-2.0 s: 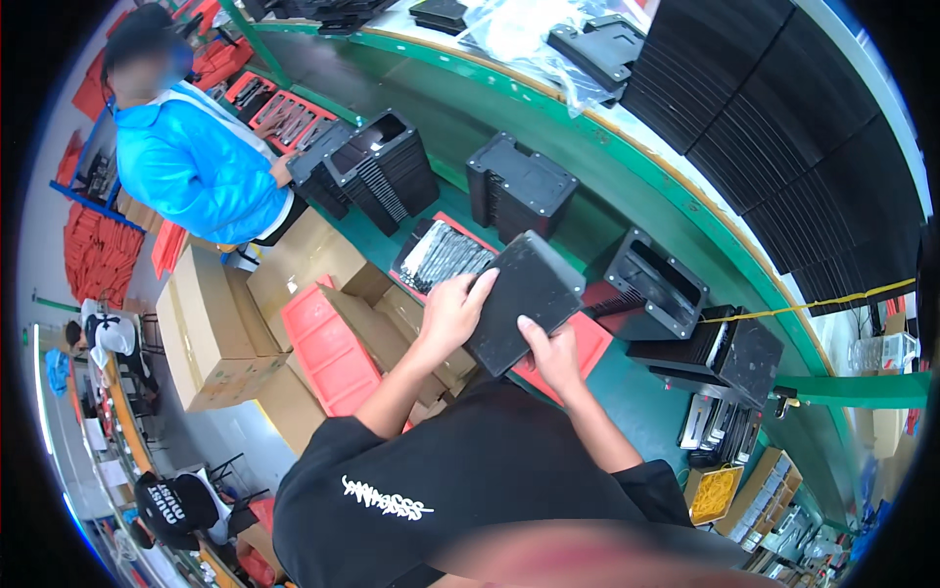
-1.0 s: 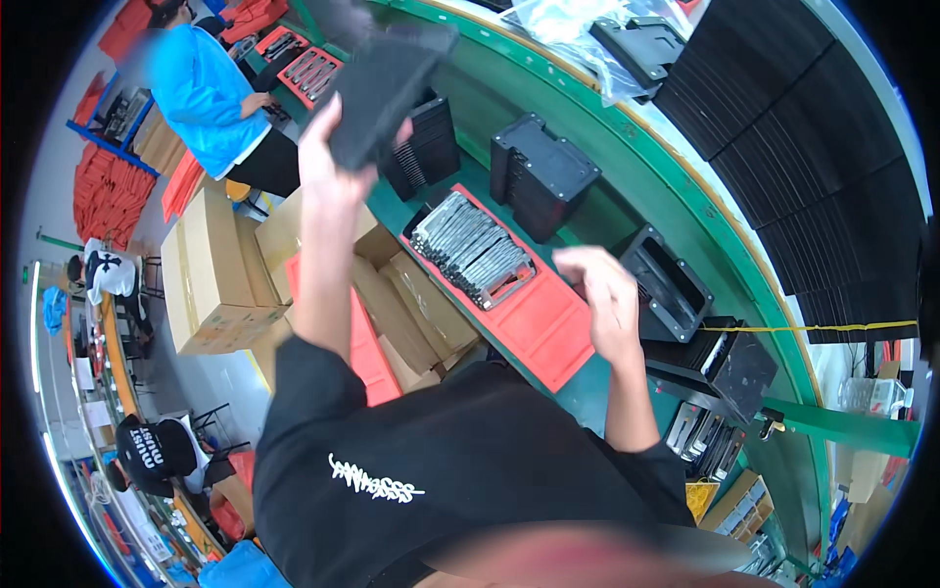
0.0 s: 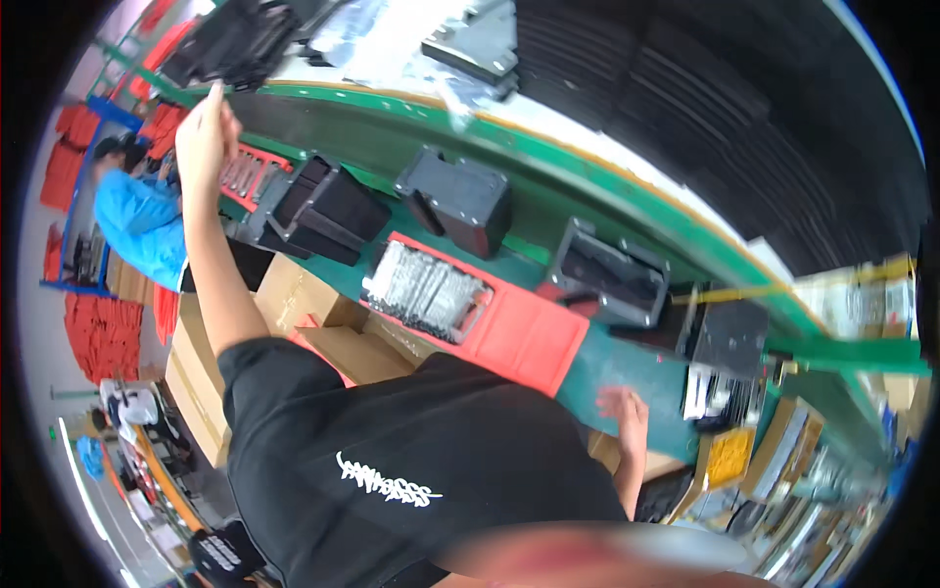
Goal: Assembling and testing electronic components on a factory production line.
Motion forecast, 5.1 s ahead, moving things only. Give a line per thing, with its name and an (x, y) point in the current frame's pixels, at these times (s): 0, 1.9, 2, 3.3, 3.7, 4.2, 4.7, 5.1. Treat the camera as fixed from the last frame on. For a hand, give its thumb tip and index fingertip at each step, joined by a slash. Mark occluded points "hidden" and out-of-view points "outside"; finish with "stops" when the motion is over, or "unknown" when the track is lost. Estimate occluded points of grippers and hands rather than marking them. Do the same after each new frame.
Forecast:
red tray of silver parts: (473, 312) (452, 320) stops
stack of black trays holding screens: (605, 276) (605, 276) (605, 276) (605, 276) (605, 276) (579, 253) (589, 285) (600, 313)
left hand: (219, 93)/(232, 122) (366, 262)/(352, 264) (371, 264)/(352, 263) (413, 170)/(422, 173) (411, 290)/(414, 287) (523, 215)/(539, 212) (516, 287)/(537, 274) (536, 351)/(548, 334)
right hand: (626, 387)/(606, 389) (503, 387)/(503, 401) (503, 387)/(503, 401) (454, 264)/(520, 234) (583, 369)/(590, 353) (576, 315)/(607, 302) (612, 316)/(617, 303) (621, 336)/(607, 328)

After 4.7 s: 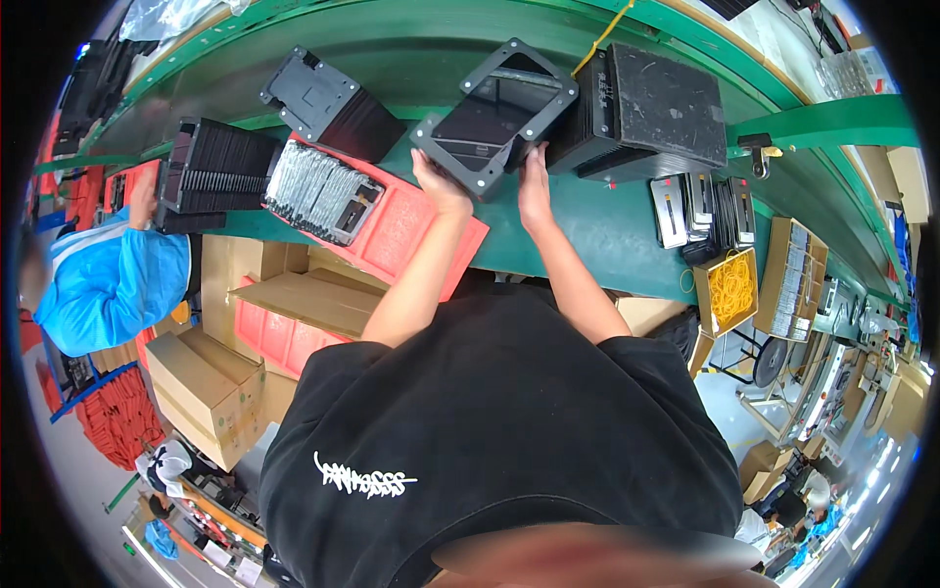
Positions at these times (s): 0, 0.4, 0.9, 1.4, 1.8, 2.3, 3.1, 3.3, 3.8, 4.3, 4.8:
stack of black trays holding screens: (492, 121) (511, 144) (539, 192) (599, 243) (609, 241) (625, 248) (643, 260) stops
black plastic tray: hidden hidden hidden hidden hidden (631, 251) (666, 275) (682, 283) (520, 228) (563, 207) (563, 207)
glossy black phone screen: (492, 118) (492, 118) (492, 118) (492, 118) (492, 118) (655, 263) (684, 272) (684, 272) hidden hidden hidden
glossy black phone screen: hidden hidden hidden hidden hidden hidden hidden hidden (648, 257) (667, 256) (637, 238)
left hand: (409, 150)/(431, 130) (449, 207)/(463, 189) (532, 259)/(522, 234) (585, 282)/(542, 218) (592, 258)/(573, 199) (610, 189)/(603, 154) (667, 250)/(632, 168) (670, 244)/(634, 160) (521, 204)/(484, 153) (501, 169)/(478, 139) (663, 253)/(626, 171)
right hand: (537, 151)/(543, 140) (551, 168)/(536, 166) (595, 201)/(573, 210) (631, 258)/(615, 265) (621, 273)/(617, 272) (598, 265)/(653, 223) (645, 288)/(652, 254) (634, 320)/(651, 292) (604, 274)/(653, 218) (647, 275)/(668, 217) (614, 245)/(633, 225)

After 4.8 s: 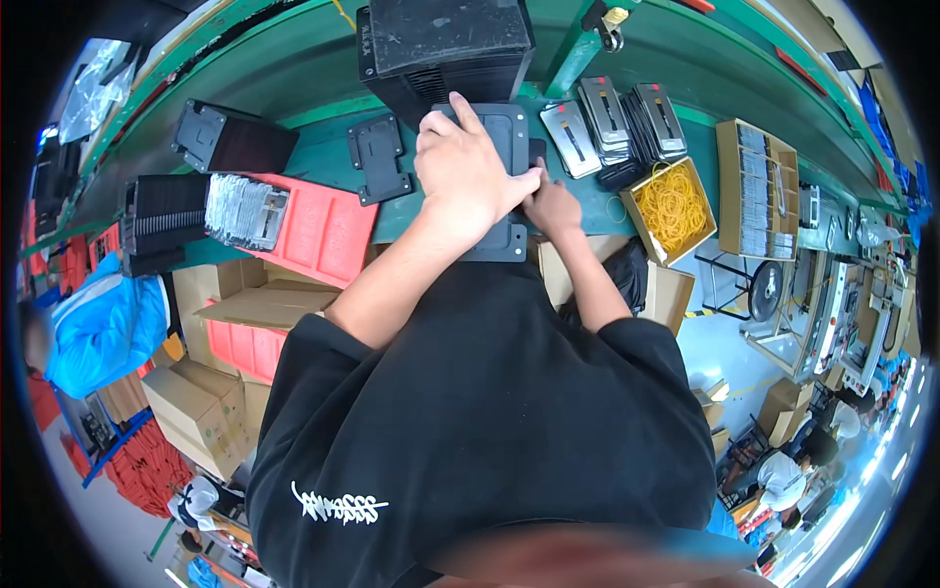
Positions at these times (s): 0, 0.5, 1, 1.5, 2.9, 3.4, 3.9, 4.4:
black plastic tray: (482, 182) (458, 172) (377, 155) (378, 153) hidden hidden hidden hidden
black plastic tray: hidden hidden (479, 182) (479, 182) (379, 155) (376, 149) (376, 149) hidden
black plastic tray: hidden hidden hidden hidden (478, 181) (478, 181) (476, 180) (361, 189)
glossy black phone screen: hidden (496, 183) (480, 172) (536, 159) (537, 168) hidden hidden hidden
glossy black phone screen: hidden hidden hidden hidden (478, 172) (544, 147) (536, 161) (536, 161)
left hand: (527, 174)/(447, 100) (483, 139)/(427, 112) (405, 136)/(356, 108) (396, 159)/(391, 152) (410, 143)/(362, 109) (401, 151)/(394, 144) (518, 182)/(455, 103) (397, 168)/(366, 141)
right hand: (518, 188)/(539, 164) (503, 266)/(522, 220) (445, 212)/(490, 135) (525, 182)/(546, 125) (444, 211)/(489, 133) (526, 183)/(544, 125) (518, 258)/(520, 227) (482, 226)/(513, 165)

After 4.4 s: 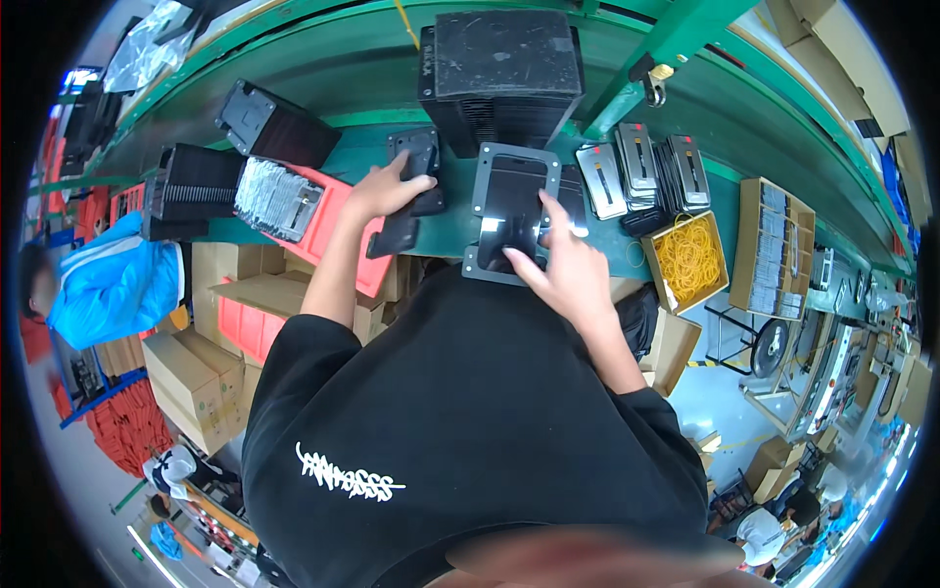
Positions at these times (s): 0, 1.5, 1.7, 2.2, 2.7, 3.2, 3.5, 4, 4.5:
black plastic tray: (399, 198) (436, 159) (436, 159) hidden hidden hidden hidden hidden hidden
black plastic tray: (510, 213) (518, 210) (489, 199) (418, 169) (420, 158) (420, 158) (420, 158) hidden hidden
black plastic tray: hidden hidden hidden (514, 213) (514, 213) (512, 212) (506, 203) (422, 168) (414, 163)
glossy black phone screen: hidden hidden (515, 214) (516, 202) (582, 190) (573, 204) (573, 204) (573, 204) hidden
glossy black phone screen: hidden hidden hidden hidden hidden hidden hidden (517, 206) (578, 202)
left hand: (437, 184)/(409, 152) (551, 214)/(517, 127) (506, 183)/(480, 126) (445, 160)/(402, 119) (481, 171)/(450, 132) (552, 218)/(515, 132) (531, 189)/(488, 122) (446, 155)/(403, 116) (516, 186)/(476, 142)
right hand: (511, 253)/(549, 200) (522, 284)/(540, 252) (526, 288)/(545, 251) (477, 232)/(522, 181) (566, 198)/(599, 168) (536, 275)/(547, 245) (522, 288)/(544, 251) (481, 235)/(529, 172) (559, 211)/(593, 182)

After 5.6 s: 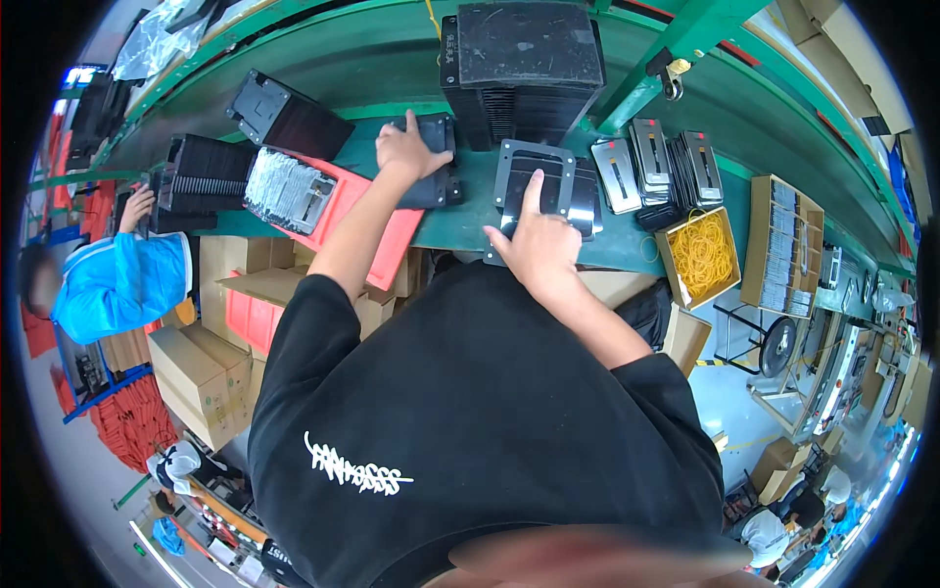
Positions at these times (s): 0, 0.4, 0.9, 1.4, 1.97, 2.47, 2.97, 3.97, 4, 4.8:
black plastic tray: (426, 162) (428, 159) (442, 148) (442, 148) hidden hidden hidden hidden hidden hidden
black plastic tray: (530, 204) (530, 204) (536, 206) (468, 196) (430, 157) (434, 157) (434, 157) hidden hidden hidden
black plastic tray: hidden hidden hidden (530, 207) (530, 207) (533, 207) (526, 206) (432, 156) (432, 156) hidden
black plastic tray: hidden hidden hidden hidden hidden hidden hidden (524, 204) (515, 203) (420, 159)
glossy black phone screen: (530, 197) (535, 187) (588, 190) (589, 194) (589, 194) hidden hidden hidden hidden hidden
glossy black phone screen: hidden hidden hidden (527, 206) (531, 197) (585, 188) (584, 193) hidden hidden hidden
glossy black phone screen: hidden hidden hidden hidden hidden hidden hidden (540, 211) (540, 211) (523, 191)
left hand: (452, 156)/(405, 113) (450, 152)/(411, 119) (569, 205)/(523, 135) (493, 171)/(461, 129) (455, 144)/(407, 108) (569, 201)/(528, 141) (562, 210)/(523, 139) (550, 203)/(510, 137) (546, 200)/(505, 136) (450, 157)/(414, 118)
right hand: (498, 228)/(541, 180) (517, 206)/(561, 159) (566, 209)/(591, 183) (537, 266)/(567, 218) (508, 212)/(552, 161) (570, 198)/(598, 174) (536, 273)/(551, 244) (540, 276)/(555, 241) (541, 276)/(557, 241) (515, 214)/(542, 163)

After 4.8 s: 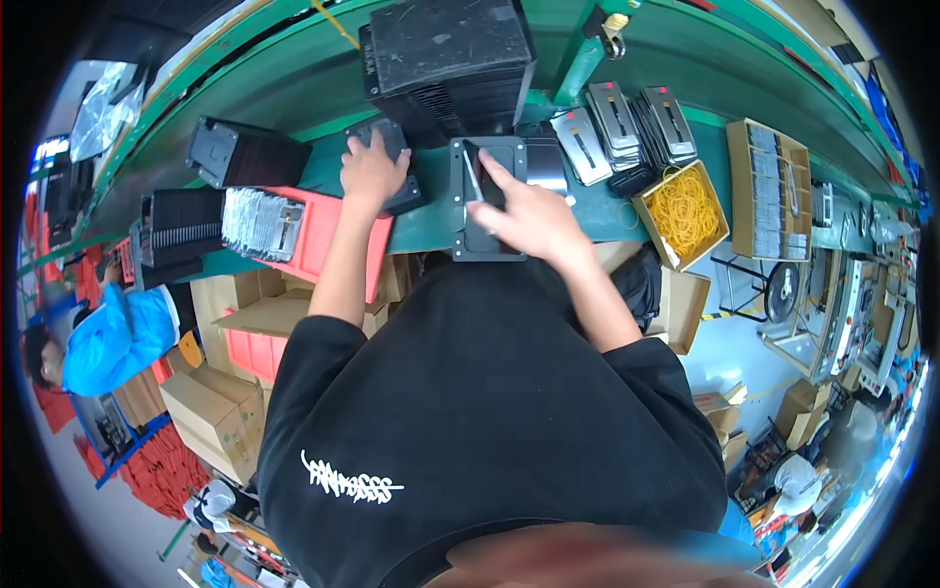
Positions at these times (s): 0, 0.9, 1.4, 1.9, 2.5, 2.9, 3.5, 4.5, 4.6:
black plastic tray: (488, 200) (420, 202) (385, 160) (382, 161) (382, 161) hidden hidden hidden hidden
black plastic tray: hidden (493, 199) (493, 199) (493, 199) (490, 196) (380, 166) (377, 145) stops
black plastic tray: hidden hidden hidden hidden hidden (494, 198) (494, 198) (404, 215) (377, 194)
glossy black phone screen: (483, 182) (549, 168) (549, 168) hidden hidden hidden hidden hidden hidden
glossy black phone screen: hidden (493, 200) (493, 190) (551, 162) (548, 169) (548, 169) hidden hidden hidden
glossy black phone screen: hidden hidden hidden hidden hidden (494, 192) (538, 171) (549, 167) (549, 167)
left hand: (411, 158)/(369, 126) (447, 178)/(423, 130) (417, 143)/(362, 108) (507, 176)/(458, 130) (530, 194)/(477, 129) (410, 151)/(352, 117) (426, 159)/(386, 131) (432, 190)/(403, 148) (406, 176)/(357, 137)
right hand: (478, 208)/(500, 150) (516, 243)/(529, 209) (464, 217)/(498, 160) (543, 173)/(570, 146) (514, 263)/(523, 229) (471, 226)/(498, 172) (527, 189)/(546, 146) (513, 252)/(528, 209) (502, 233)/(525, 186)

